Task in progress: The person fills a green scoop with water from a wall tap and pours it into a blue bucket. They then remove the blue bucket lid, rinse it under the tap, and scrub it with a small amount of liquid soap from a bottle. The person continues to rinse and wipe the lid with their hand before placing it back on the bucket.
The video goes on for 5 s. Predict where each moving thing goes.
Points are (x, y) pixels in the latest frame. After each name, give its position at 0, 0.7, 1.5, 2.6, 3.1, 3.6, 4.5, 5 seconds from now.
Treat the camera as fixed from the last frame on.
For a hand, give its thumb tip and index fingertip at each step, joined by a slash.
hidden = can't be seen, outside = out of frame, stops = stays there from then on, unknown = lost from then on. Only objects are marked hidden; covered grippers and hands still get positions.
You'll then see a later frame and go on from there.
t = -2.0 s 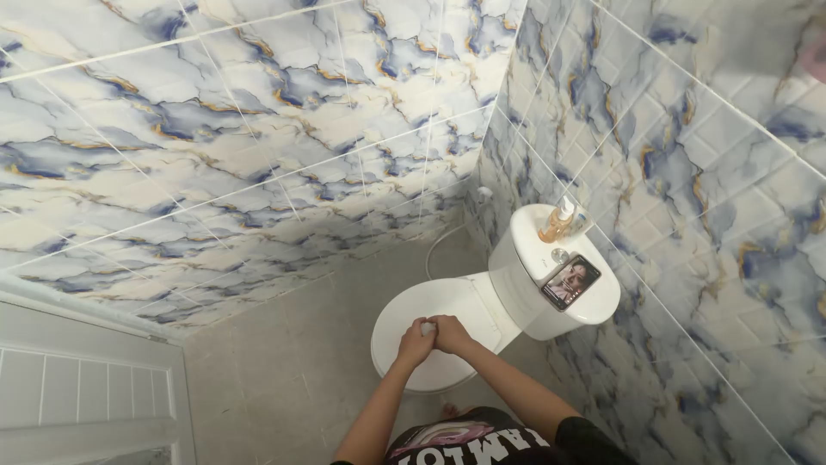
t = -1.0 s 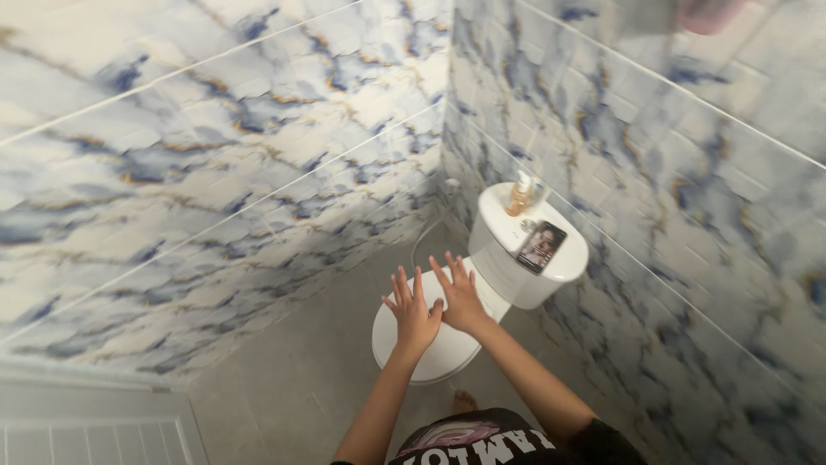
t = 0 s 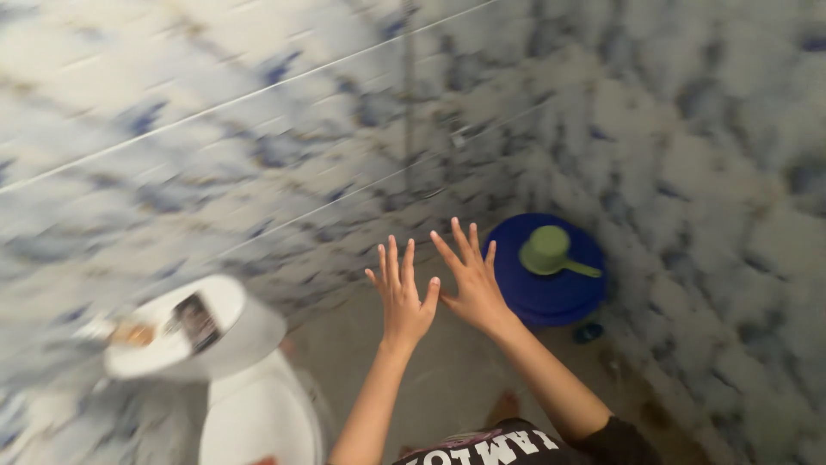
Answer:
green plastic scoop: (549, 251) (549, 251) (548, 272) (622, 240) (571, 234) (499, 232) (511, 193) (504, 175)
left hand: (438, 281)/(411, 242) (587, 242)/(578, 205) (556, 200)/(554, 168) (585, 232)/(584, 224) (568, 263)/(562, 265) (506, 255)/(505, 265) (454, 166)/(481, 205) (458, 156)/(483, 185)
right hand: (436, 292)/(432, 236) (595, 263)/(625, 215) (544, 266)/(568, 234) (712, 248)/(701, 208) (647, 247)/(625, 238) (580, 288)/(583, 287) (460, 125)/(459, 108) (464, 124)/(459, 107)

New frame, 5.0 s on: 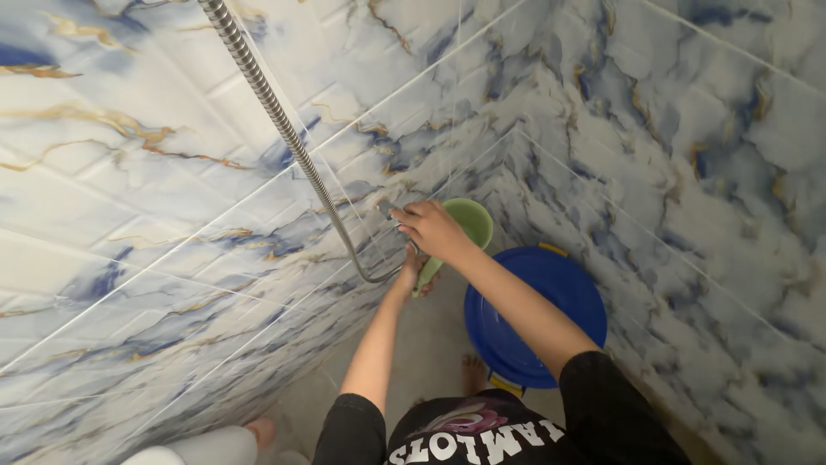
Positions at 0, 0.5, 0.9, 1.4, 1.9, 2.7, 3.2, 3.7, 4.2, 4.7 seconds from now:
green plastic scoop: (462, 229) (457, 224) (461, 229) (458, 228) (455, 227) (445, 254) (443, 262) (441, 266) (436, 268) (430, 271)
left hand: (406, 241)/(441, 261) (416, 247)/(436, 262) (406, 245)/(438, 261) (395, 241)/(436, 260) (396, 243)/(435, 260) (418, 274)/(412, 299) (412, 266)/(408, 300) (401, 272)/(401, 309) (396, 277)/(403, 308) (386, 278)/(398, 312)
right hand: (401, 230)/(391, 212) (410, 230)/(401, 209) (433, 285)/(429, 257) (425, 283)/(427, 251) (416, 292)/(415, 255) (440, 287)/(441, 283) (433, 269)/(431, 271) (422, 251)/(419, 255) (436, 253)/(436, 252) (425, 253)/(423, 249)

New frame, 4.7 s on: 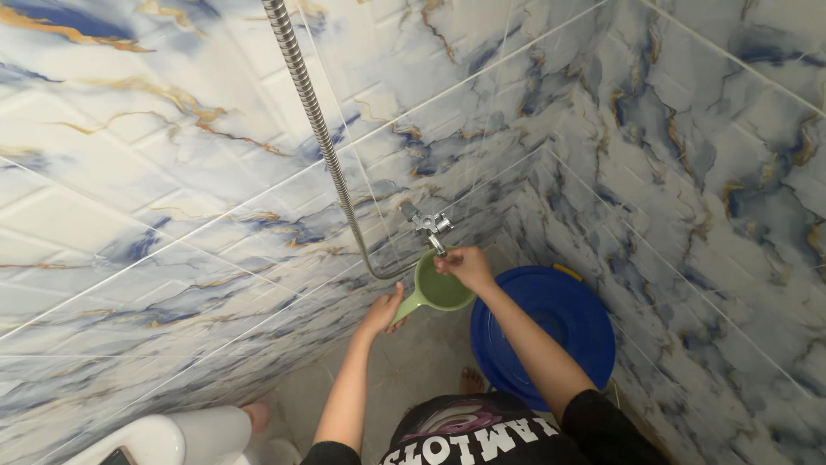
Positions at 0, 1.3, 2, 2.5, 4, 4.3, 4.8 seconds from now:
green plastic scoop: (443, 282) (461, 251) (461, 257) (459, 258) (466, 299) (472, 307) (504, 321)
left hand: (398, 283)/(405, 317) (408, 255)/(429, 286) (404, 260)/(425, 292) (401, 259)/(424, 288) (443, 329)/(439, 319) (464, 338)/(461, 330) (495, 356)/(495, 344)
right hand: (439, 262)/(438, 258) (442, 291)/(446, 259) (437, 301)/(434, 274) (433, 302)/(422, 279) (511, 304)/(512, 297) (519, 391)/(519, 388) (533, 433)/(535, 434)

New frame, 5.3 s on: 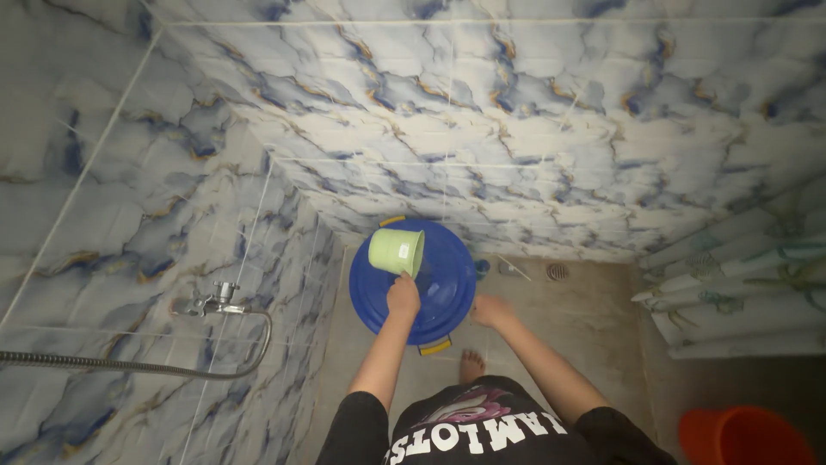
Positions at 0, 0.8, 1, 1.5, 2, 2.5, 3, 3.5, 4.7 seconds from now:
green plastic scoop: (396, 252) (355, 285) (344, 309) (338, 305) (349, 284) (303, 310) (303, 309) (301, 316) (298, 323)
chrome tap handle: (217, 298) (217, 298) (217, 298) (217, 298) (217, 298) (236, 298) (237, 298) stops
left hand: (408, 285)/(404, 277) (369, 311)/(360, 309) (356, 341)/(353, 339) (336, 350)/(349, 352) (261, 329)/(233, 316) (239, 310)/(216, 299) (243, 299)/(222, 313) (244, 299)/(224, 310) (247, 299)/(226, 308)
right hand: (476, 312)/(476, 309) (402, 308)/(401, 308) (365, 323)/(366, 322) (331, 336)/(345, 318) (350, 311)/(350, 320) (326, 331)/(323, 348) (325, 329)/(321, 348) (324, 331)/(327, 350) (322, 334)/(327, 353)

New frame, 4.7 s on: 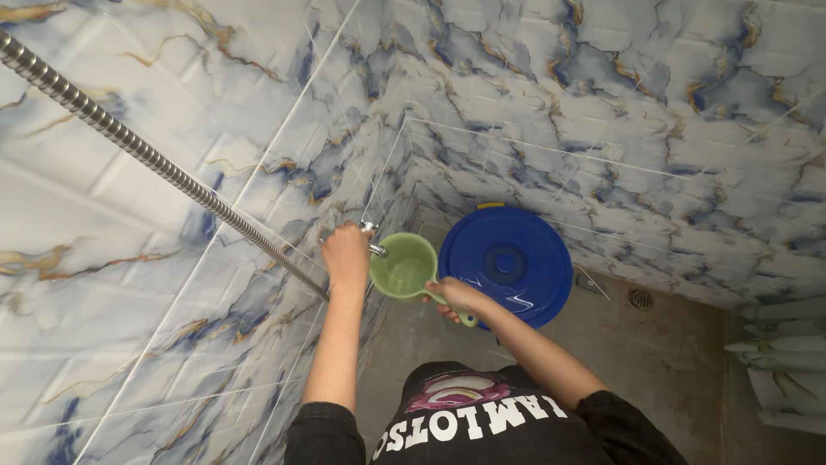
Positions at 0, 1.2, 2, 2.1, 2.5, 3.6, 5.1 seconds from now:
left hand: (371, 232)/(353, 236) (371, 231)/(351, 235) (370, 228)/(355, 235) (371, 230)/(356, 235) (371, 225)/(358, 230) (370, 226)/(355, 230) (348, 240)/(349, 233)

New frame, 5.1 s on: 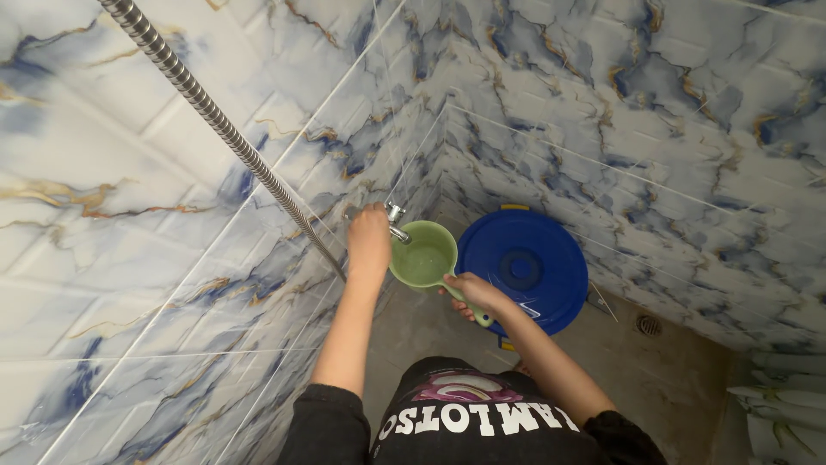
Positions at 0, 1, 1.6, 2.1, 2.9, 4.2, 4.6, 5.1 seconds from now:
green plastic scoop: (425, 256) (468, 251) (549, 270) (559, 256) (570, 240) (778, 224) (807, 226) (817, 219)
blue bucket lid: (520, 270) (520, 270) (505, 282) (496, 280) (512, 266) (654, 276) (658, 274) (670, 276)
left hand: (375, 220)/(378, 214) (478, 252)/(479, 213) (467, 300)/(447, 290) (469, 301)/(456, 315) (488, 275)/(473, 273) (673, 245)/(661, 235) (684, 242)/(673, 236) (707, 242)/(705, 233)
right hand: (446, 276)/(442, 296) (479, 276)/(472, 293) (559, 298)/(553, 312) (575, 284)/(565, 298) (587, 268)/(577, 282) (761, 267)/(774, 271) (793, 261)/(806, 271) (802, 275)/(815, 280)

